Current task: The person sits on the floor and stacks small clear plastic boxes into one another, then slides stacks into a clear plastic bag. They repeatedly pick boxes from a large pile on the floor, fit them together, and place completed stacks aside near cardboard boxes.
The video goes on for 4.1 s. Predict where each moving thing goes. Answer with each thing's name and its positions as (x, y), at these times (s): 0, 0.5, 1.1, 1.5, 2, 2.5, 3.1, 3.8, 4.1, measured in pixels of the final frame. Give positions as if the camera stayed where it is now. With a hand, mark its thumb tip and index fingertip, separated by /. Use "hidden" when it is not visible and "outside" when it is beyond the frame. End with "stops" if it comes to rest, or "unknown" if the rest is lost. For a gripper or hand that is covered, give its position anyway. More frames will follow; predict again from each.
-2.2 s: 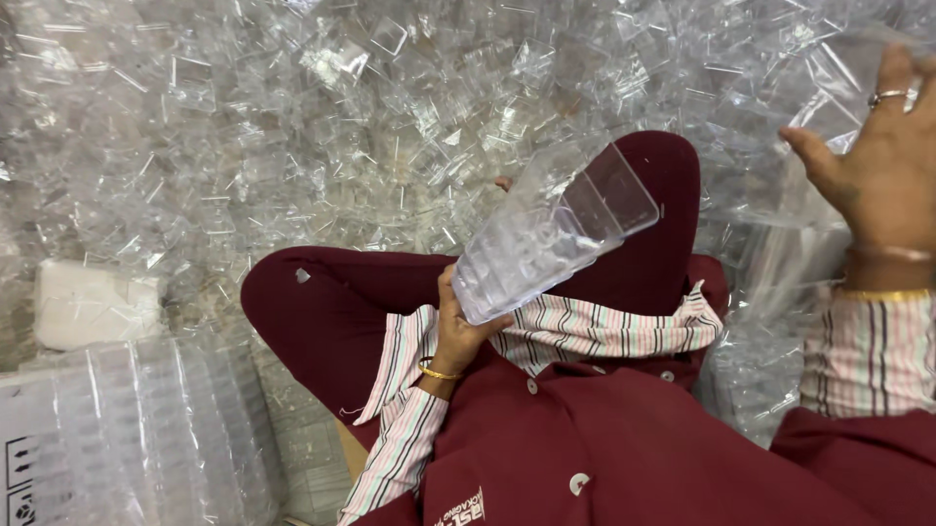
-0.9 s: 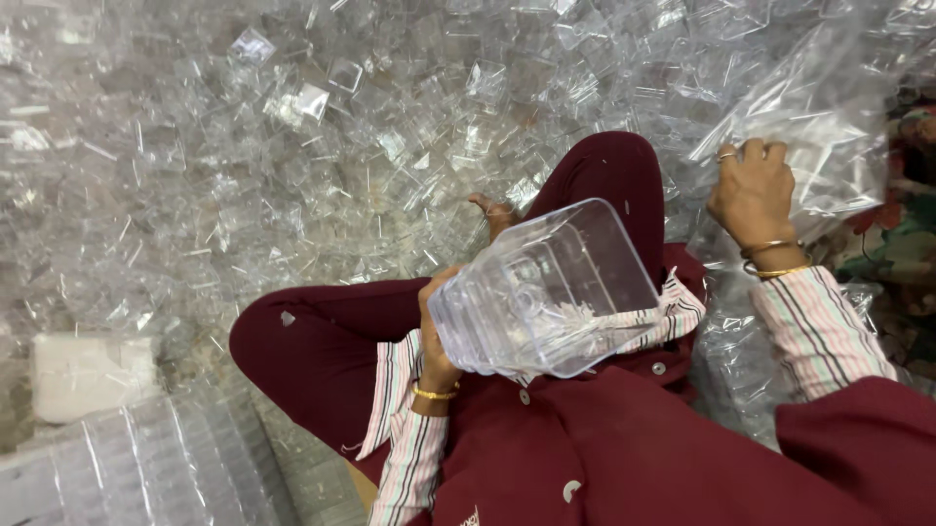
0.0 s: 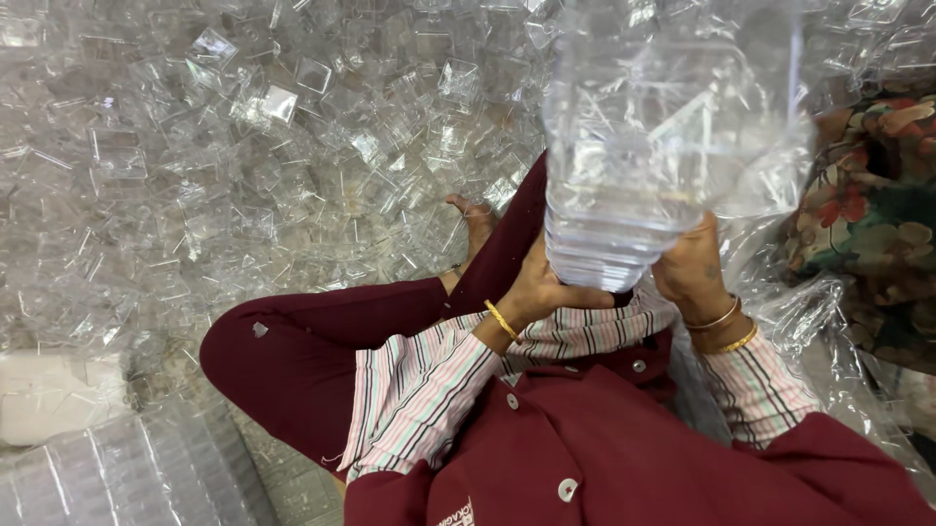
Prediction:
long stack of clear plastic boxes: (651, 146) (444, 162) hidden hidden hidden hidden hidden (164, 384) (96, 493)
clear plastic bag: (739, 168) (732, 145) (679, 182) (692, 175) (689, 173) (677, 185) (661, 199) (571, 216) (380, 301)
left hand: (604, 305)/(588, 208) (546, 295)/(535, 243) unknown
right hand: (637, 226)/(637, 205) (728, 201)/(758, 196) (587, 299)/(565, 265) (576, 287)/(559, 266) (562, 275)/(565, 272) (550, 249)/(556, 271) (504, 268)/(500, 266) (423, 203)/(372, 187) (227, 242)/(169, 265)

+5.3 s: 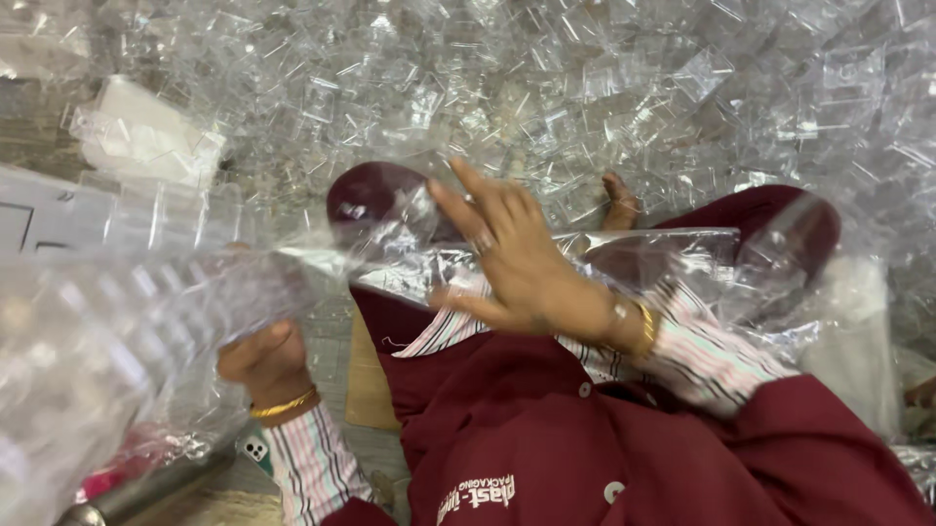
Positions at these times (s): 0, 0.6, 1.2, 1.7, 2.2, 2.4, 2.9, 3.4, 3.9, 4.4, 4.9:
long stack of clear plastic boxes: (124, 329) (118, 315) (382, 260) (415, 225) (398, 209) (471, 194) (502, 165) (552, 188) (563, 211) (529, 229) (527, 229)
clear plastic bag: (468, 263) (448, 244) (553, 238) (557, 199) (552, 191) (568, 174) (649, 158) (773, 179) (582, 224) (530, 255) (510, 282)
left hand: (279, 329)/(229, 259) (257, 328)/(198, 265) (424, 311)/(401, 264) (448, 301)/(435, 255) (443, 301)/(432, 242) (452, 295)/(426, 228) (455, 283)/(434, 227) (450, 274)/(425, 225) (498, 291)/(494, 245) (460, 332)/(478, 302) (432, 159)/(436, 137)
right hand: (447, 289)/(443, 191) (739, 275)/(751, 213) (474, 175)/(488, 176) (587, 164)/(538, 139) (590, 167)/(566, 143) (621, 158)/(593, 83) (649, 161)/(618, 60) (540, 258)/(471, 197) (454, 315)/(383, 271) (427, 350)/(351, 322) (507, 233)/(500, 197)

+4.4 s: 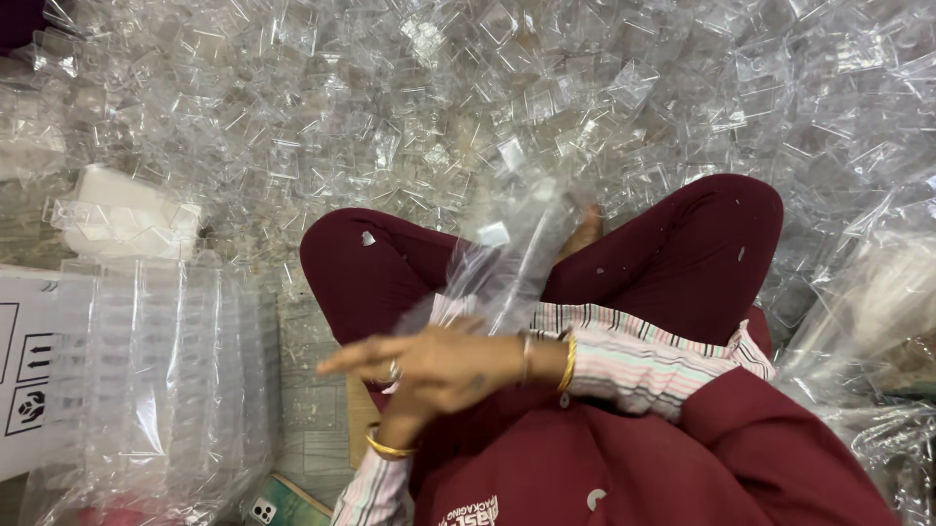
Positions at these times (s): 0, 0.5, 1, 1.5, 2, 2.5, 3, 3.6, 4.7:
long stack of clear plastic boxes: (505, 248) (505, 247) (525, 215) stops
clear plastic bag: (497, 270) (489, 302) (509, 275) stops
stack of clear plastic boxes: hidden hidden hidden (534, 144) (528, 149) (514, 170) (515, 171) (524, 167) (553, 142)
left hand: (456, 360)/(470, 327) (401, 196)/(402, 176) (502, 137)/(516, 111) (512, 154)/(514, 141) (508, 162)/(511, 142) (509, 174)/(508, 170) (505, 167)/(506, 172) (524, 176)/(527, 160) (489, 97)/(478, 36)
right hand: (424, 382)/(342, 365) (488, 256)/(476, 223) (522, 157)/(534, 113) (537, 163)/(539, 131) (538, 176)/(531, 138) (553, 177)/(523, 178) (551, 179)/(527, 177) (536, 196)/(524, 144) (534, 160)/(540, 132)

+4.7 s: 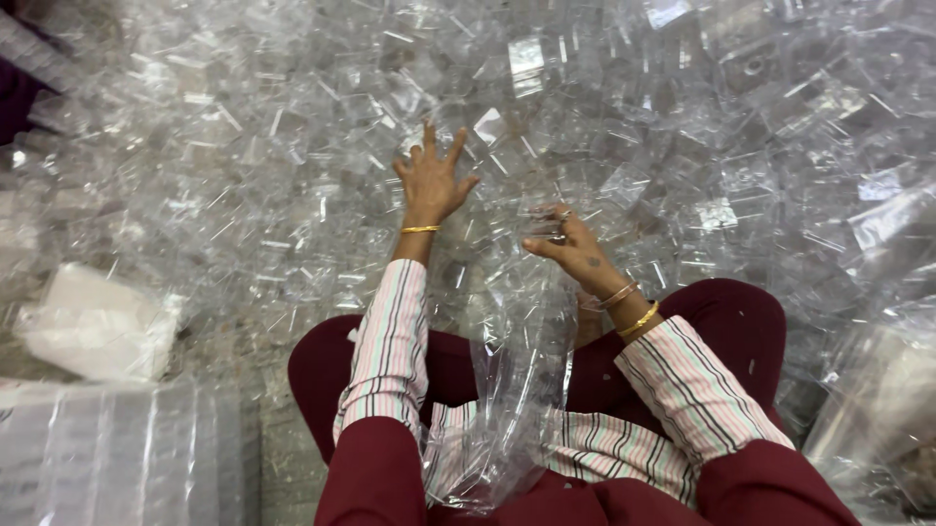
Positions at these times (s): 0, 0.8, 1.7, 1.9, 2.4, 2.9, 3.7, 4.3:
stack of clear plastic boxes: (544, 225) (536, 233) (524, 225) (521, 223) (524, 216) (554, 202) (544, 214) (557, 201)
left hand: (477, 179)/(465, 125) (467, 153)/(438, 103) (497, 203)/(485, 186) (505, 222)/(503, 198) (521, 239)/(507, 183) (474, 185)/(452, 137) (544, 251)/(533, 201) (494, 206)/(476, 177)
right hand: (527, 244)/(530, 214) (515, 247)/(519, 226) (508, 264)/(551, 175) (506, 271)/(544, 177) (530, 243)/(543, 178) (527, 230)/(553, 169) (549, 222)/(545, 178) (587, 197)/(557, 168)

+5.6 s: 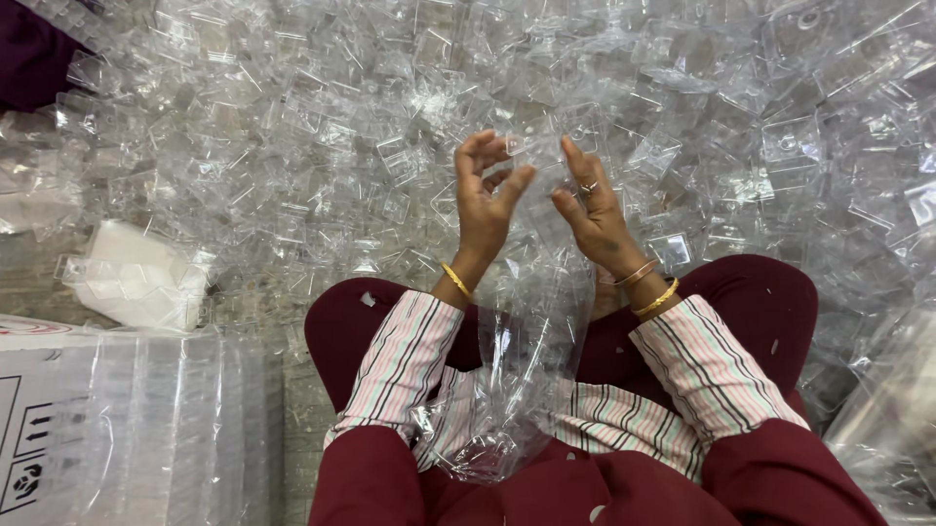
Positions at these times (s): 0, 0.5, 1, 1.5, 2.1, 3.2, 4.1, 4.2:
stack of clear plastic boxes: (541, 168) (537, 178) (537, 176) (596, 142) (588, 160) (538, 164) (550, 181) (547, 178)
left hand: (527, 173)/(494, 137) (492, 182)/(495, 163) (493, 178)/(497, 179) (467, 160)/(451, 147) (490, 183)/(460, 146) (531, 189)/(528, 158) (524, 190)/(520, 184) (521, 199)/(520, 195)
right hand: (554, 196)/(565, 140) (546, 213)/(566, 162) (548, 211)/(568, 159) (606, 163)/(631, 113) (627, 149)/(606, 114) (546, 213)/(570, 146) (583, 203)/(571, 151) (579, 200)/(568, 149)

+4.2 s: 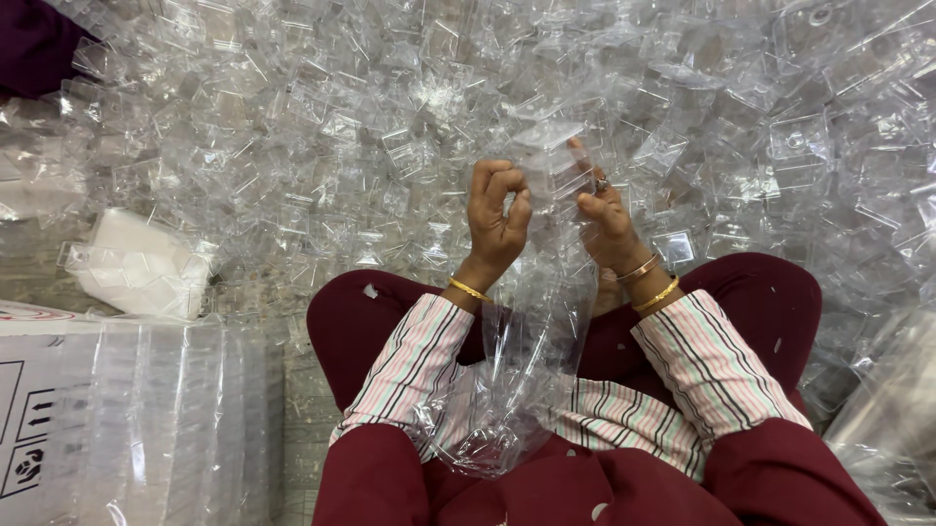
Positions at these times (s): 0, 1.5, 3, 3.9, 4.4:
stack of clear plastic boxes: (553, 172) (340, 264) (288, 409) stops
short stack of clear plastic boxes: hidden hidden hidden (559, 185) (656, 138)
left hand: (525, 194)/(525, 190) (376, 277)/(372, 262) (443, 161)/(430, 125) (551, 207)/(523, 148) (543, 175)/(527, 134)
right hand: (584, 196)/(574, 144) (594, 165)/(600, 144) (604, 187)/(628, 156) (560, 225)/(578, 153) (690, 148)/(659, 117)

